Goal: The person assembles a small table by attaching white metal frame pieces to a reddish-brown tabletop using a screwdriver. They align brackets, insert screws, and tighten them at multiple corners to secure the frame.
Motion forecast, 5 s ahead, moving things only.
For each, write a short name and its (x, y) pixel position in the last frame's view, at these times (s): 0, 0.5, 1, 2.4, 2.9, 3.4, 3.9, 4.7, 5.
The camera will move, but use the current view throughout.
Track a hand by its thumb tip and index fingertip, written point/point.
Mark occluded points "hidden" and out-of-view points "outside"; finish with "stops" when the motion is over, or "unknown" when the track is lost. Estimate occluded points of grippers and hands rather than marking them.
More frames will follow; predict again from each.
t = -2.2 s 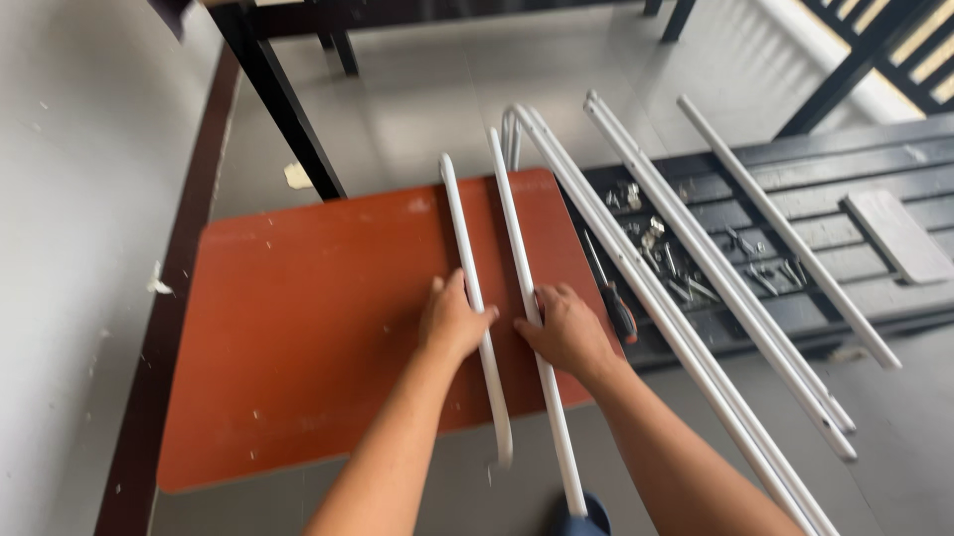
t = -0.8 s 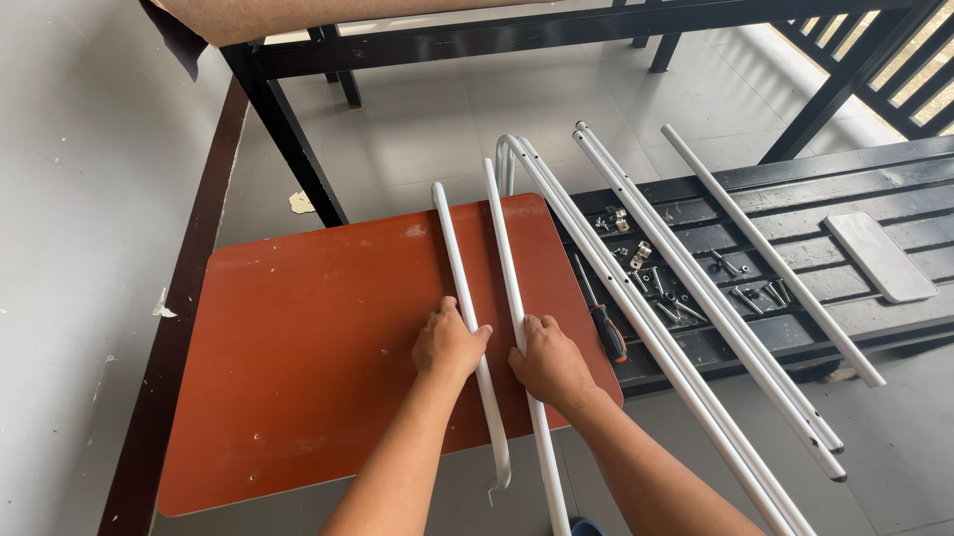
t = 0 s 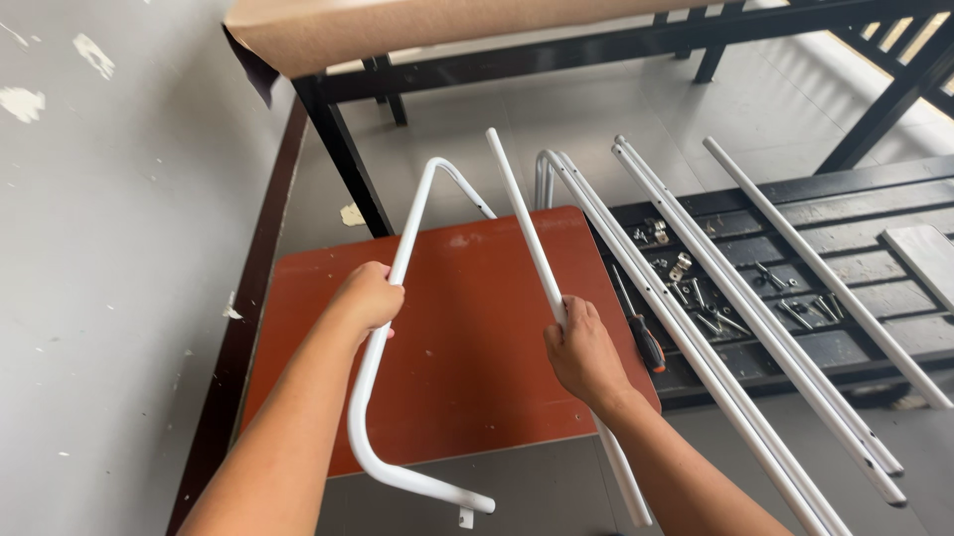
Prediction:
white U-shaped tube with tabs: (388, 305) (244, 273) (294, 417) (436, 414) (430, 417) (438, 412) (451, 415) (478, 432) (478, 440)
straight white tube: (563, 320) (561, 314) (577, 282) (531, 314) (538, 305) (507, 320) (495, 315) (445, 237) (449, 245)
left hand: (395, 293)/(393, 282) (244, 253)/(261, 240) (278, 414)/(313, 410) (479, 400)/(466, 404) (449, 426)/(440, 403) (466, 419)/(460, 398) (466, 420)/(463, 406) (488, 437)/(483, 420) (492, 449)/(482, 417)
right hand: (555, 326)/(565, 305) (549, 319)/(559, 298) (560, 286)/(571, 262) (526, 329)/(525, 301) (539, 325)/(537, 300) (513, 339)/(511, 315) (497, 334)/(497, 307) (473, 238)/(462, 225) (476, 246)/(470, 234)

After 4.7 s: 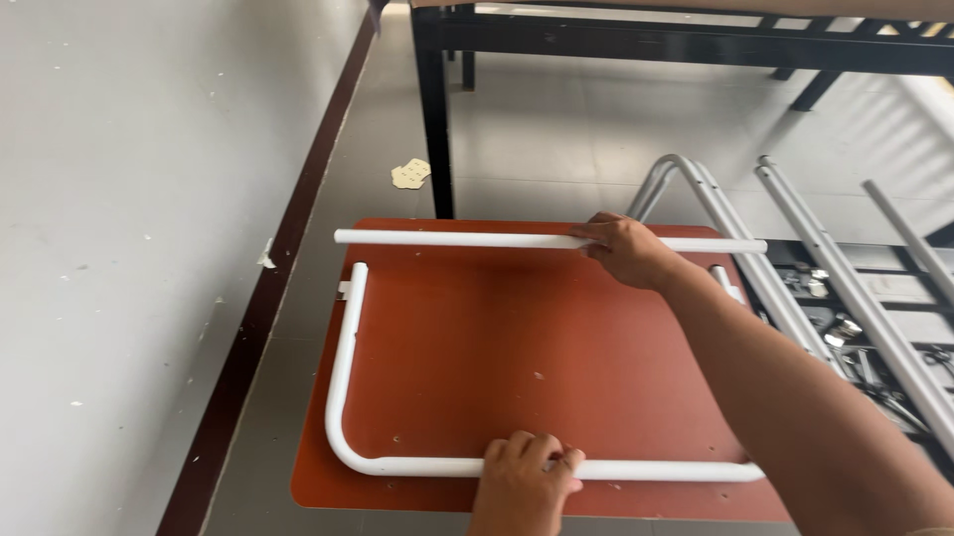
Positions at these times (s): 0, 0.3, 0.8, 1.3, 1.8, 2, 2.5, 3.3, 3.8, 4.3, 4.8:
white U-shaped tube with tabs: (559, 469) (559, 478) (578, 480) stops
straight white tube: (555, 241) (549, 249) (526, 262) (528, 251) (528, 251) (528, 250) (525, 251) (514, 271) (514, 271) (514, 271) (505, 259)
metal saddle bracket: (842, 331) (842, 331) (842, 331) (842, 331) (842, 331) (842, 331) (842, 331) (836, 334) (832, 336) (844, 275) (666, 254)
metal saddle bracket: hidden hidden hidden hidden hidden hidden hidden hidden (788, 334) (788, 275) (639, 256)
left hand: (581, 482)/(574, 460) (590, 499)/(577, 457) (349, 256)/(309, 239) (346, 250)/(327, 246) (350, 249)/(329, 245) (348, 245)/(328, 242) (346, 249)/(326, 242) (581, 311)/(577, 301) (784, 319)/(782, 310) (659, 286)/(655, 272) (598, 271)/(602, 245)
right hand: (585, 249)/(570, 230) (579, 256)/(569, 241) (602, 275)/(605, 239) (708, 259)/(720, 249) (704, 258)/(725, 245) (706, 257)/(723, 251) (706, 259)/(726, 254) (794, 347)/(802, 329) (796, 340)/(790, 314) (789, 282)/(786, 253) (646, 261)/(633, 229)

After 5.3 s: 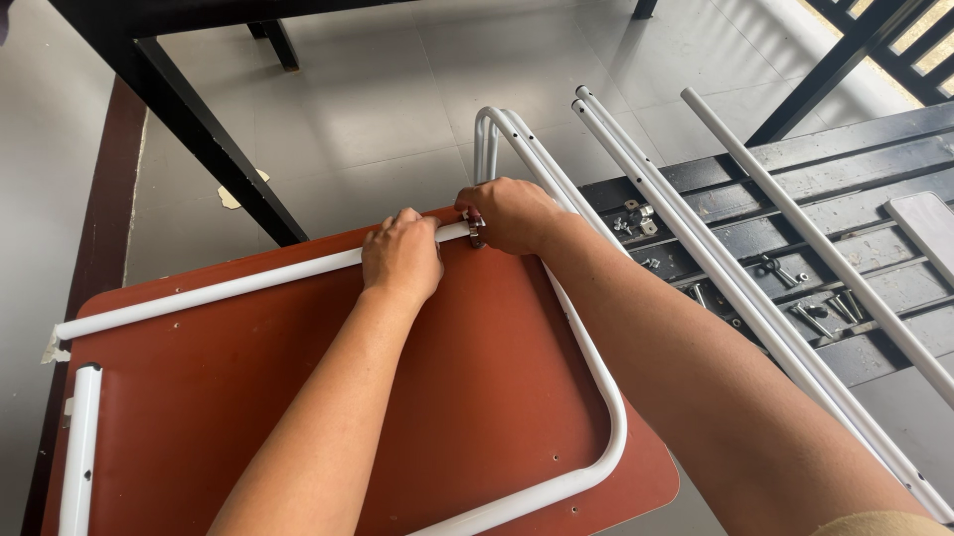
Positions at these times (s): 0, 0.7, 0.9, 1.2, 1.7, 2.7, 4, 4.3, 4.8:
metal saddle bracket: (474, 226) (474, 232) (470, 225) (476, 219) (478, 243) (471, 230) (502, 231) stops
metal saddle bracket: (474, 226) (474, 232) (468, 223) (470, 212) (468, 237) (357, 276) (127, 304) (146, 307) (165, 303)
left hand: (421, 248)/(434, 227) (461, 262)/(448, 219) (473, 251)/(451, 196) (488, 246)/(463, 177) (483, 259)/(464, 183) (394, 289)/(371, 246) (198, 312)/(181, 273) (211, 322)/(205, 260) (220, 323)/(221, 274)
right hand: (482, 239)/(467, 213) (478, 233)/(467, 219) (475, 224)/(463, 208) (484, 221)/(472, 201) (489, 228)/(487, 226) (476, 223)/(483, 222) (522, 243)/(519, 207) (524, 247)/(519, 217) (522, 244)/(516, 220)

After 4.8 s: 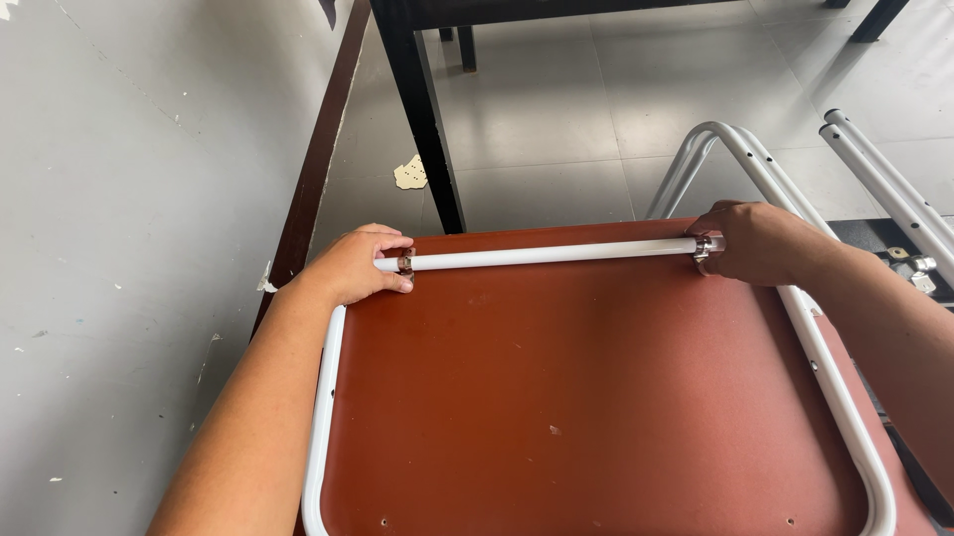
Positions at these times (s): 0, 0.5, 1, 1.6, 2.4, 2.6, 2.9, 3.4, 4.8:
metal saddle bracket: hidden hidden hidden hidden hidden hidden (757, 384) (766, 478) (428, 515)
metal saddle bracket: hidden hidden hidden hidden hidden hidden (747, 385) (762, 481) (806, 511)
left hand: (407, 290)/(409, 246) (409, 287)/(403, 243) (410, 284)/(404, 249) (397, 272)/(383, 228) (741, 284)/(739, 263) (748, 328)/(741, 308) (727, 366)/(744, 363) (730, 462)/(743, 442) (433, 509)/(434, 470)
right hand: (705, 263)/(697, 237) (710, 264)/(698, 240) (705, 257)/(688, 239) (696, 266)/(692, 215) (854, 254)/(835, 242) (857, 256)/(856, 229) (753, 414)/(736, 377) (792, 495)/(761, 444) (697, 495)/(668, 431)

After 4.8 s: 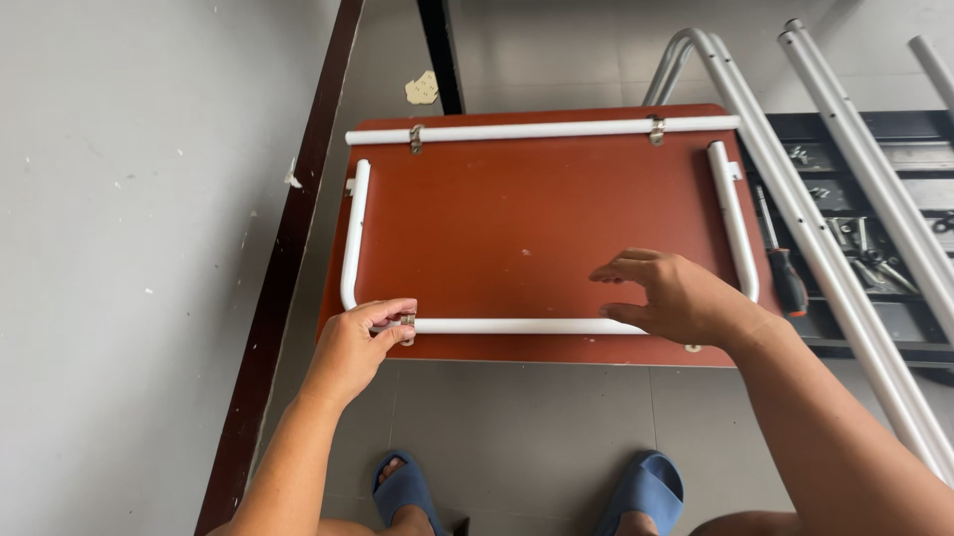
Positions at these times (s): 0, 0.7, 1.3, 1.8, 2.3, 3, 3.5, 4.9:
white U-shaped tube with tabs: (544, 326) (510, 310) (508, 302) (501, 336) stops
metal saddle bracket: (407, 326) (392, 319) (384, 303) (377, 318) (369, 336) stops
left hand: (411, 322)/(414, 299) (400, 324)/(398, 291) (392, 319)/(381, 267) (410, 333)/(394, 283) (454, 332)/(461, 320) (729, 202)/(748, 188) (735, 203)/(738, 208) (741, 201)/(732, 191)
right hand: (608, 313)/(595, 275) (501, 321)/(488, 295) (527, 320)/(521, 295) (530, 301)/(525, 271) (753, 241)/(765, 233) (799, 233)/(807, 229) (798, 240)/(803, 236) (789, 242)/(791, 239)

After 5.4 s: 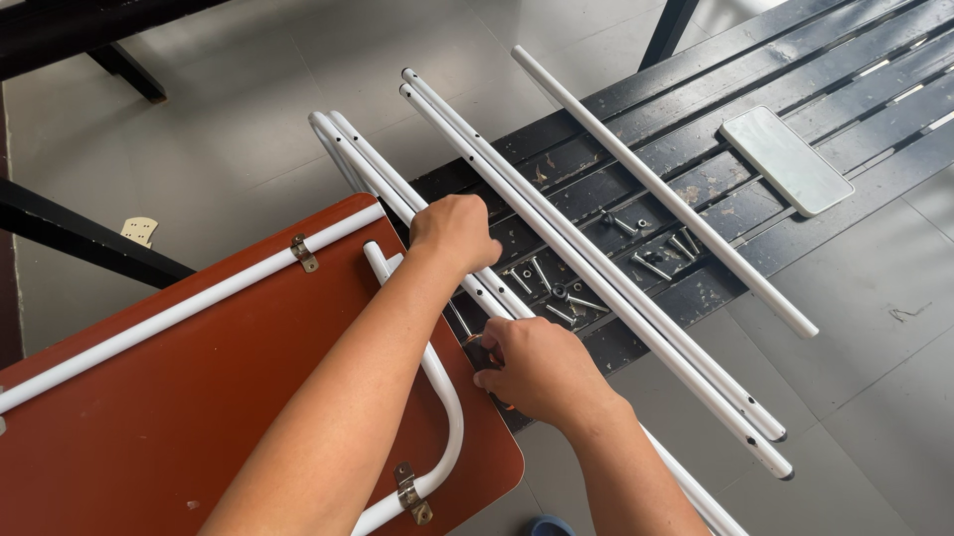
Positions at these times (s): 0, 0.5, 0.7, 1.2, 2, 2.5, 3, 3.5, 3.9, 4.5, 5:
black and orange screwdriver: (479, 351) (486, 321) (463, 315) (343, 471) (398, 459) (412, 415) (422, 498) (391, 471) (371, 474) (362, 472) (335, 497)
small screws: (489, 246) (378, 318) (315, 429) (332, 486) (404, 460) (400, 462) (402, 455) stops
left hand: (485, 249)/(470, 241) (380, 280)/(379, 302) (313, 387)/(325, 411) (311, 467)/(363, 471) (398, 469)/(409, 459) (397, 471)/(397, 461) (388, 462)/(399, 460) (386, 453)/(385, 462) (405, 460)/(393, 455) (397, 475)/(400, 456) (397, 462)/(404, 452)
right hand: (485, 387)/(492, 352) (496, 342)/(509, 312) (479, 341)/(476, 308) (339, 494)/(346, 471) (401, 482)/(404, 459) (435, 433)/(425, 386) (408, 488)/(433, 405) (381, 478)/(405, 387) (366, 481)/(379, 391) (363, 474)/(372, 399) (342, 500)/(350, 431)

